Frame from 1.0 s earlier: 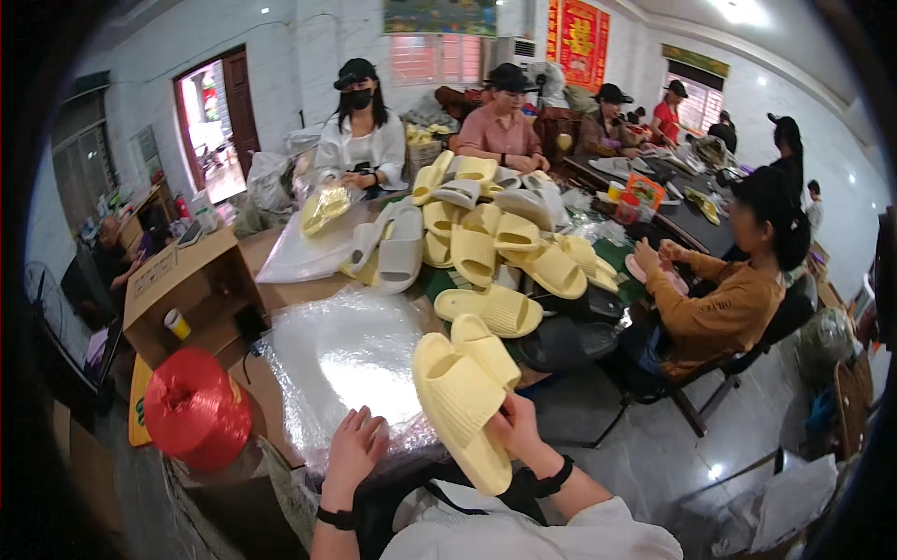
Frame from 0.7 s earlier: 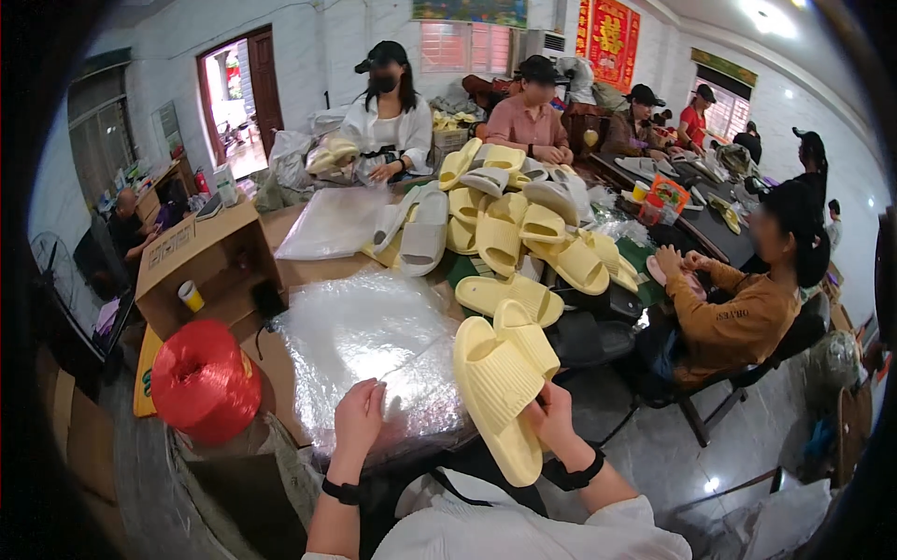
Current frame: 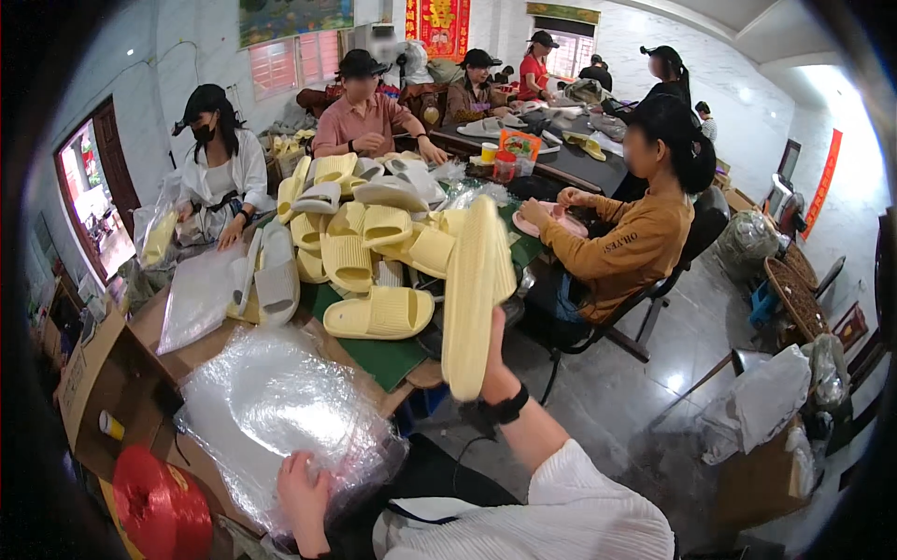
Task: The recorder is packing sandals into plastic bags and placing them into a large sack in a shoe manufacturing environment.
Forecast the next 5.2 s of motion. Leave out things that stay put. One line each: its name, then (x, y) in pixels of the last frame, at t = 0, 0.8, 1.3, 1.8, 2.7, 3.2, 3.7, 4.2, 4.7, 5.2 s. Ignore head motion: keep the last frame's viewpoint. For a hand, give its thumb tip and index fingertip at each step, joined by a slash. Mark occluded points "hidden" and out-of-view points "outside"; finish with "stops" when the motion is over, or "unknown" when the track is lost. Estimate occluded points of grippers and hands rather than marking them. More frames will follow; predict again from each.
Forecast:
pair of yellow sandals: (478, 287) (357, 436) (384, 388) (365, 418) (376, 464) (318, 448) (280, 426) (290, 427) stops
clear plastic bag: (280, 417) (264, 420) (277, 417) (265, 418) (266, 430) (261, 445) (272, 439) (287, 433) stops
left hand: (322, 477)/(306, 459) (313, 479)/(296, 464) (310, 479)/(298, 461) (298, 470)/(289, 456) (312, 466)/(307, 438) (356, 496)/(363, 462) (308, 527)/(287, 497) (278, 503)/(279, 504) (308, 513)/(308, 511) (302, 520)/(302, 512)
right hand: (460, 304)/(448, 301) (381, 451)/(375, 439) (399, 412)/(394, 401) (392, 435)/(394, 425) (392, 477)/(401, 469) (336, 453)/(331, 447) (319, 469)/(298, 440) (404, 432)/(389, 434) (380, 429)/(382, 426) (383, 417)/(380, 419)

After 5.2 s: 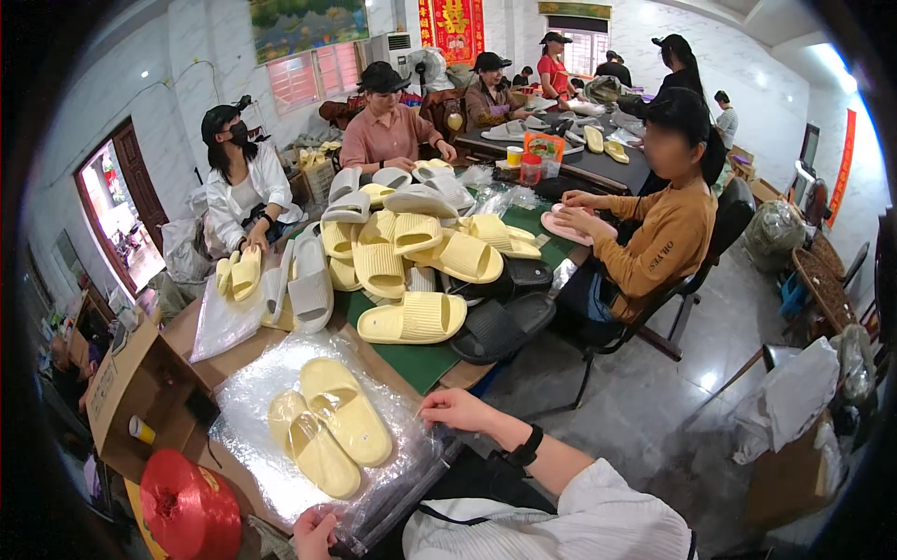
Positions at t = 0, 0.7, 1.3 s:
pair of yellow sandals: (331, 424) (318, 428) (314, 414)
left hand: (334, 515)/(335, 508) (327, 533)/(328, 531) (323, 502)/(319, 495)

